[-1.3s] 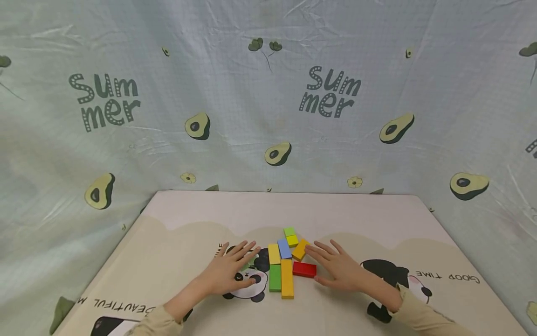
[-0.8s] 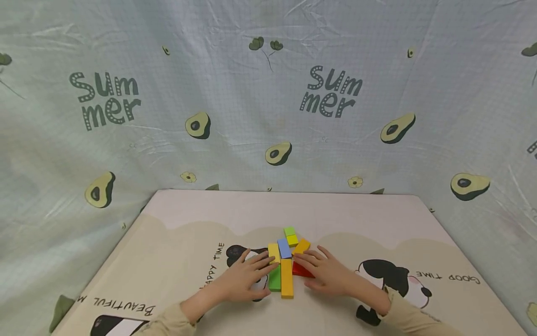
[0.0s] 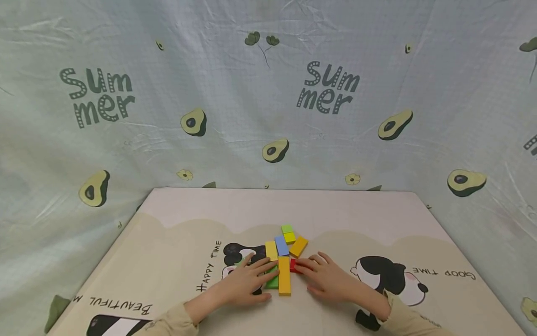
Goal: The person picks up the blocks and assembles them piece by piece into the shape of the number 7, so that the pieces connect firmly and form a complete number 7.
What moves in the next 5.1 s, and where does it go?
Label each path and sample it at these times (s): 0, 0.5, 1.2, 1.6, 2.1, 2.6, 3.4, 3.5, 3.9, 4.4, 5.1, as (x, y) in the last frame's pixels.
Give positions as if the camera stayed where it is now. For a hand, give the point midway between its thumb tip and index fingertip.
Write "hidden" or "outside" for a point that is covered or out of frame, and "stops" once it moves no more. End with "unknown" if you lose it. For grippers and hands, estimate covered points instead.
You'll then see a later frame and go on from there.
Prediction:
red rectangular block: (298, 267) (300, 266) (302, 272) (303, 274) (307, 276) (314, 276) (325, 278) stops
right hand: (297, 279) (299, 276) (300, 275) (298, 276) (299, 278) (305, 277) (317, 279) stops

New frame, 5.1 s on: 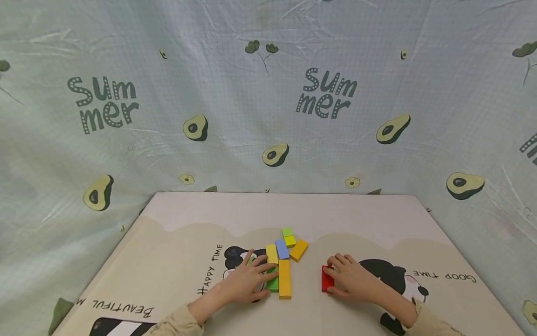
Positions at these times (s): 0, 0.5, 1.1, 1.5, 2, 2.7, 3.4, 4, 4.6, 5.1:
green rectangular block: (273, 279) (273, 279) (273, 279) (273, 279) (273, 279) (273, 279) (272, 280) (273, 277) (279, 267) (291, 255)
left hand: (272, 282) (273, 282) (273, 284) (273, 284) (272, 285) (272, 285) (272, 284) (271, 281) (277, 271) (287, 261)
right hand: (321, 281) (325, 283) (328, 288) stops

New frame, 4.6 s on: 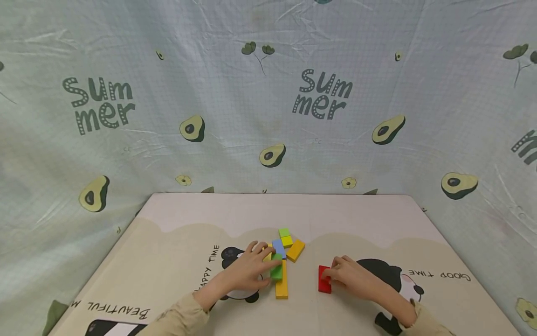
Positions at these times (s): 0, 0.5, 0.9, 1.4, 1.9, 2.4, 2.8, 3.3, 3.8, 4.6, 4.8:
green rectangular block: (276, 267) (288, 255) (297, 250) (308, 249) (316, 250) (321, 255) (324, 256) (324, 256) (323, 257) (322, 259) (322, 261)
left hand: (274, 271) (284, 261) (293, 254) (305, 253) (312, 253) (318, 258) (320, 260) (320, 259) (321, 261) stops

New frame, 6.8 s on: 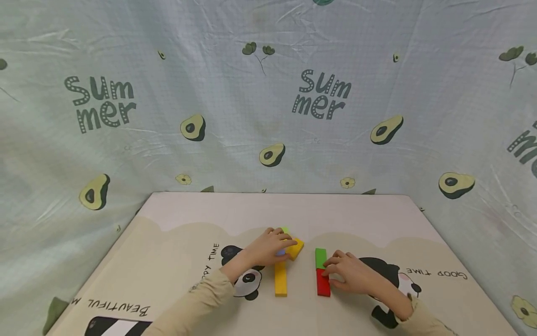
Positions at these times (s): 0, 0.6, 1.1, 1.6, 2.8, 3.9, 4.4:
left hand: (290, 251) (280, 259) (278, 274) (279, 281) (278, 284) (277, 286) (281, 281)

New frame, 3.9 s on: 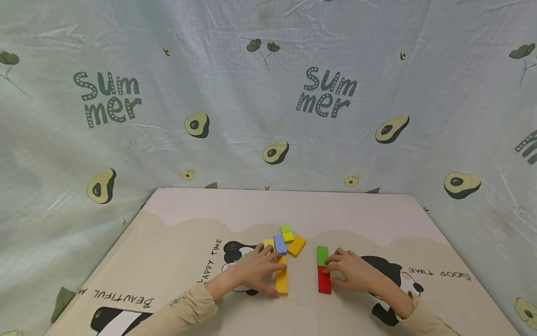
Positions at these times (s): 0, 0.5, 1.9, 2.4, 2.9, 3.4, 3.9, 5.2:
long yellow block: (282, 276) (286, 274) (306, 241) (313, 232) (317, 228) (320, 231) stops
left hand: (279, 283) (283, 278) (303, 245) (310, 237) (314, 234) (317, 234) (317, 237) (319, 248)

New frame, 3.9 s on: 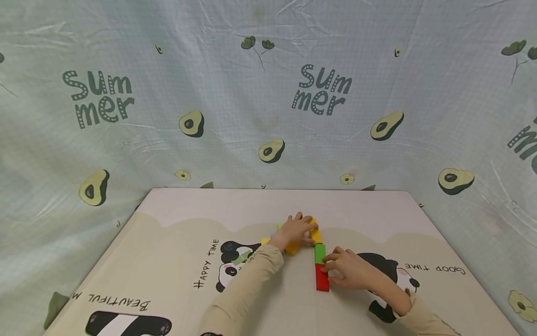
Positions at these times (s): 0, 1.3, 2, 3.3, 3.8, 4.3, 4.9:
left hand: (314, 236) (316, 246) (316, 246) (309, 244) (296, 236) (293, 245) (292, 248)
right hand: (322, 277) (322, 277) (321, 257) stops

